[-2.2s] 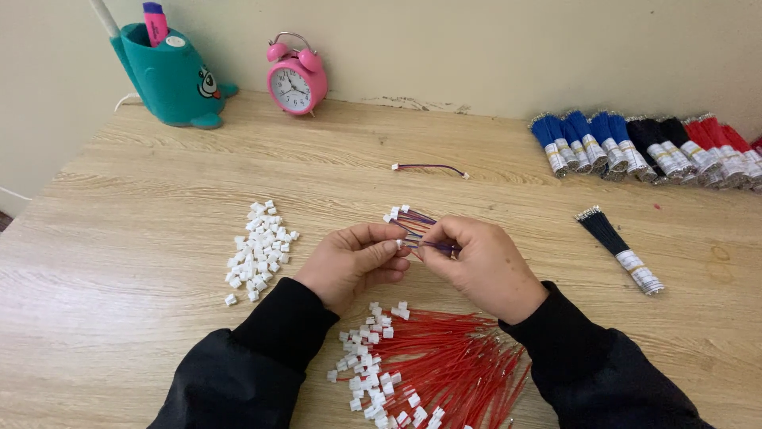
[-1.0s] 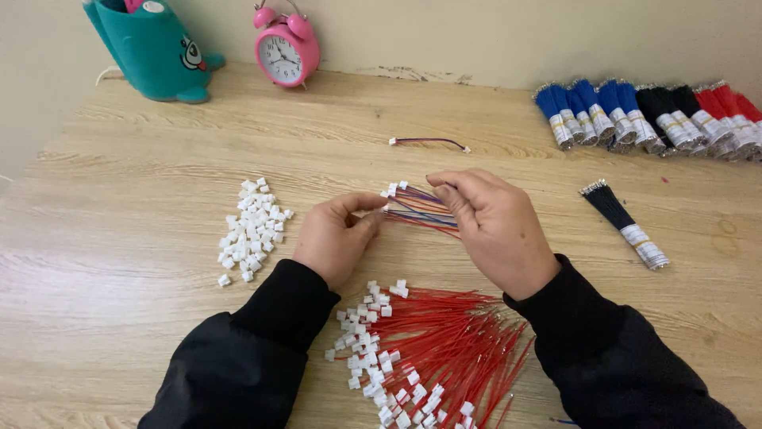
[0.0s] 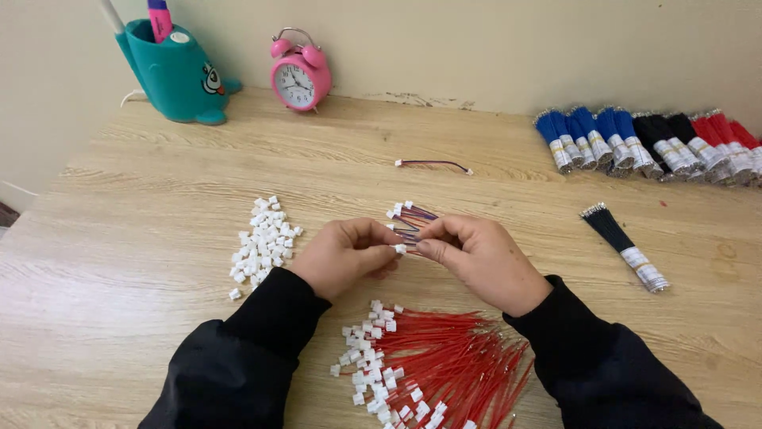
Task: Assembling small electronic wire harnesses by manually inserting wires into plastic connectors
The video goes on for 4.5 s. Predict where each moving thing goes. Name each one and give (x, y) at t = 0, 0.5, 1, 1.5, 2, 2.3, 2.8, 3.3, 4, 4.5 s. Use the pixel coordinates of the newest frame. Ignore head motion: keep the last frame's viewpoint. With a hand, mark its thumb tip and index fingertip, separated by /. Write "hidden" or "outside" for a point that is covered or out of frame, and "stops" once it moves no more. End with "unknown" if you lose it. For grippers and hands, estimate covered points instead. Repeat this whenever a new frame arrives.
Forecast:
red wire with white connector: (410, 250) (418, 279) (407, 252) (406, 249) (408, 250) (407, 248) (409, 248) (412, 247) (424, 244) (417, 250)
single blue wire: (414, 240) (409, 246) (411, 248) (410, 244) (413, 247) (412, 245) (413, 245) (414, 244) (434, 239) (442, 262)
left hand: (395, 255)/(399, 243) (400, 271)/(407, 261) (396, 252)/(401, 245) (395, 250)/(401, 244) (395, 248)/(402, 241) (394, 246)/(401, 239) (399, 247)/(403, 239) (403, 248)/(407, 241) (391, 237)/(396, 222) (546, 410)/(568, 389)
right hand: (423, 243)/(416, 239) (423, 252)/(413, 252) (422, 255)/(415, 252) (422, 249)/(415, 249) (421, 255)/(417, 252) (422, 253)/(418, 253) (420, 252)/(421, 251) (420, 250)/(419, 255) (535, 229)/(522, 218) (601, 382)/(615, 372)

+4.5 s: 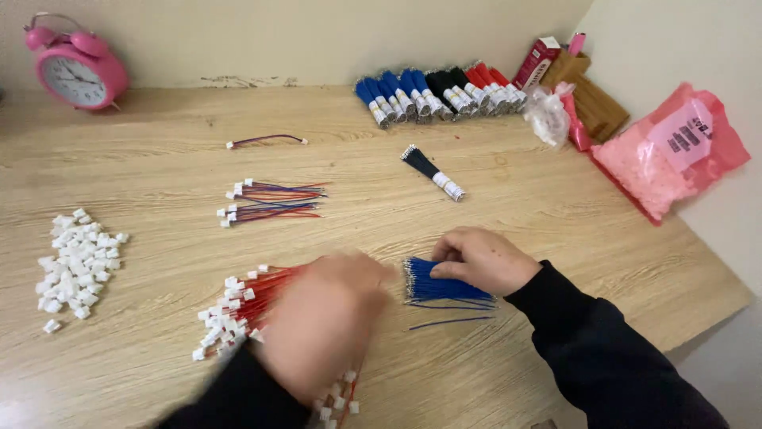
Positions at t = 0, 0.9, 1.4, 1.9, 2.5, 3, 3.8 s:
small bunch of blue wires: hidden (430, 238) (494, 190) (520, 210) (337, 226) (259, 210) (288, 205)
large bunch of loose blue wires: (448, 284) (469, 285) (462, 275) (448, 259) stops
left hand: (381, 301)/(394, 280) (450, 300)/(452, 269) (442, 277)/(441, 278) (432, 291)/(448, 258) (297, 201)/(303, 167) (244, 262)/(248, 251) (253, 265)/(263, 254)
right hand: (433, 274)/(440, 264) (439, 244)/(434, 249) (487, 187)/(477, 190) (515, 206)/(512, 203) (340, 238)/(350, 248) (255, 215)/(258, 230) (278, 213)/(286, 226)

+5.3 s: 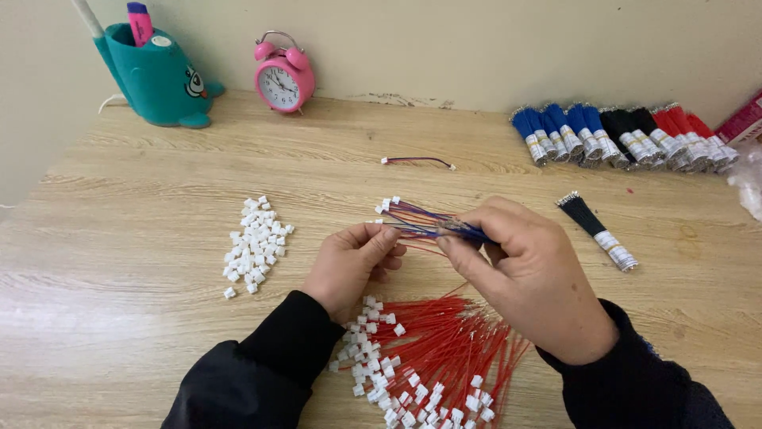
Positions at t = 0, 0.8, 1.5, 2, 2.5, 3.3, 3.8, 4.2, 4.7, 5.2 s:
small bunch of blue wires: (468, 232) (441, 240) (437, 244) (435, 241) (421, 298) (445, 248) (436, 239) (435, 250) (447, 238) (443, 242)
red wire with white connector: (418, 248) (408, 246) (410, 250) (411, 244) (408, 247) (402, 234) hidden hidden hidden hidden
left hand: (393, 231)/(395, 239) (393, 231)/(398, 241) (398, 232)/(402, 240) (406, 233)/(408, 241) (392, 228)/(389, 229) (408, 271)/(410, 258) (401, 260)/(398, 249) (411, 257)/(412, 250) (398, 245)/(403, 234) (400, 242)/(405, 234)
right hand: (443, 242)/(444, 242) (420, 250)/(421, 247) (418, 249)/(424, 251) (414, 242)/(411, 240) (416, 309)/(414, 303) (431, 266)/(435, 265) (431, 244)/(423, 253) (416, 251)/(415, 257) (423, 250)/(422, 245) (418, 250)/(417, 247)

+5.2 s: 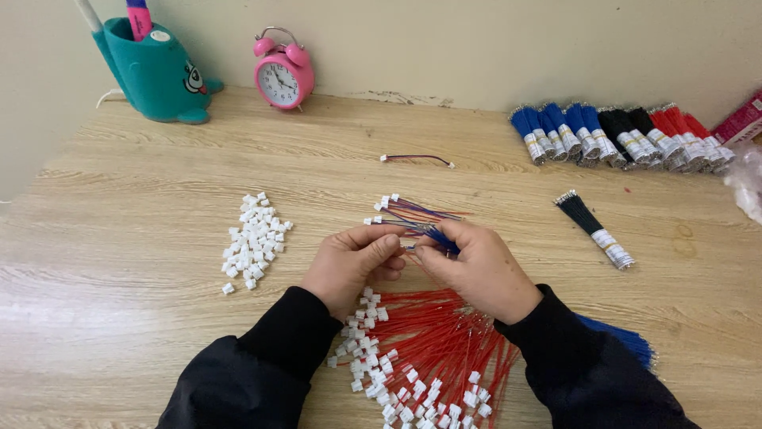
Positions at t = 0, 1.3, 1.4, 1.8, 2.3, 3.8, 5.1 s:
small bunch of blue wires: (442, 238) (440, 243) (440, 243) (436, 244) (422, 249) (417, 248) (437, 239)
left hand: (399, 239)/(404, 231) (398, 240)/(402, 238) (401, 243)/(405, 240) (406, 243)/(407, 241) (389, 233)/(389, 228) (402, 254)/(404, 246) (398, 250)/(402, 239)
right hand: (417, 247)/(416, 243) (422, 251)/(429, 251) (420, 252)/(422, 254) (418, 251)/(418, 251) (412, 259)/(408, 268) (415, 245)/(409, 261) (422, 242)/(418, 249)

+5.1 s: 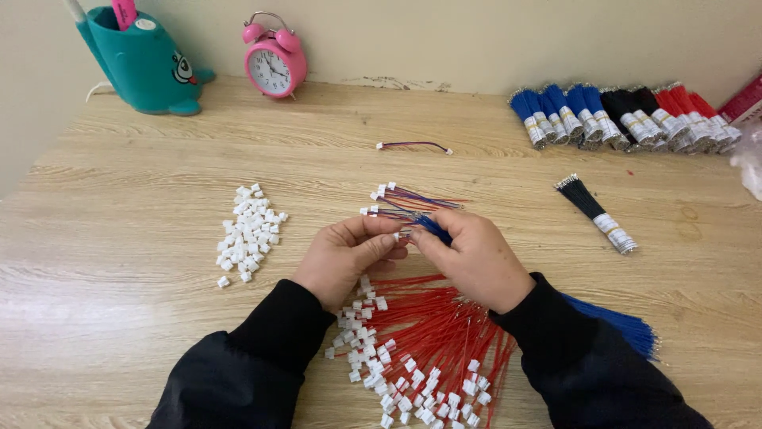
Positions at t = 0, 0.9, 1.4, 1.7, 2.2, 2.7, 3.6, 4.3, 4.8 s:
small bunch of blue wires: (433, 228) (434, 214) (405, 266) (412, 257) (426, 248) (413, 233) (428, 231) (426, 231) (419, 235)
red wire with white connector: hidden hidden hidden hidden (394, 252) (396, 244) (391, 236) stops
left hand: (394, 239)/(398, 228) (385, 232)/(390, 221) (375, 231)/(384, 217) (373, 232)/(392, 223) (385, 238)/(396, 230) (385, 243)/(393, 233) (380, 234)/(388, 228) stops
right hand: (418, 231)/(415, 238) (432, 217)/(427, 215) (400, 282)/(416, 275) (404, 274)/(417, 268) (407, 263)/(422, 263) (416, 238)/(413, 246) (401, 241)/(401, 238) (404, 235)/(402, 237) (398, 240)/(408, 245)

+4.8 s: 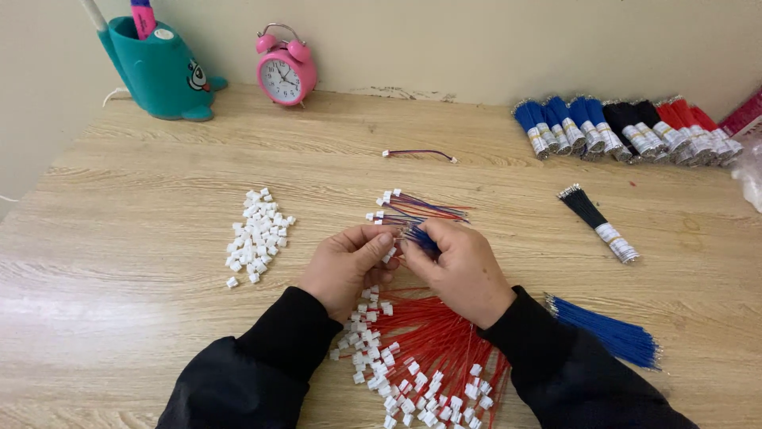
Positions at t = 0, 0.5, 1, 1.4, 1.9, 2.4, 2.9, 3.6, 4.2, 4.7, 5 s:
small bunch of blue wires: (424, 240) (427, 226) (425, 225) (412, 238) (432, 232) (423, 244) (435, 237) (433, 237) (429, 240) (425, 235) (455, 212)
red wire with white connector: (394, 255) (387, 254) (391, 253) (398, 252) (391, 247) (391, 244) (395, 245) (396, 246) (399, 243) (398, 242) (378, 218)
red wire with white connector: hidden hidden hidden hidden (387, 256) (389, 253) (390, 261) (392, 262) (394, 261) (393, 258) (370, 242)
left hand: (390, 236)/(396, 234) (382, 233)/(381, 227) (388, 236)/(391, 229) (394, 242)/(395, 236) (384, 231)/(392, 233) (380, 229)/(390, 229) (387, 247)/(392, 235) (387, 246)/(394, 235) (389, 246)/(393, 234) (391, 239)/(394, 229) (354, 215)/(360, 204)
right hand: (404, 244)/(413, 249) (415, 229)/(416, 230) (413, 233)/(404, 240) (410, 239)/(410, 252) (403, 236)/(402, 239) (407, 251)/(401, 250) (408, 245)/(406, 241) (408, 248)/(408, 247) (411, 247)/(419, 248) (411, 240)/(408, 247) (444, 223)/(435, 230)

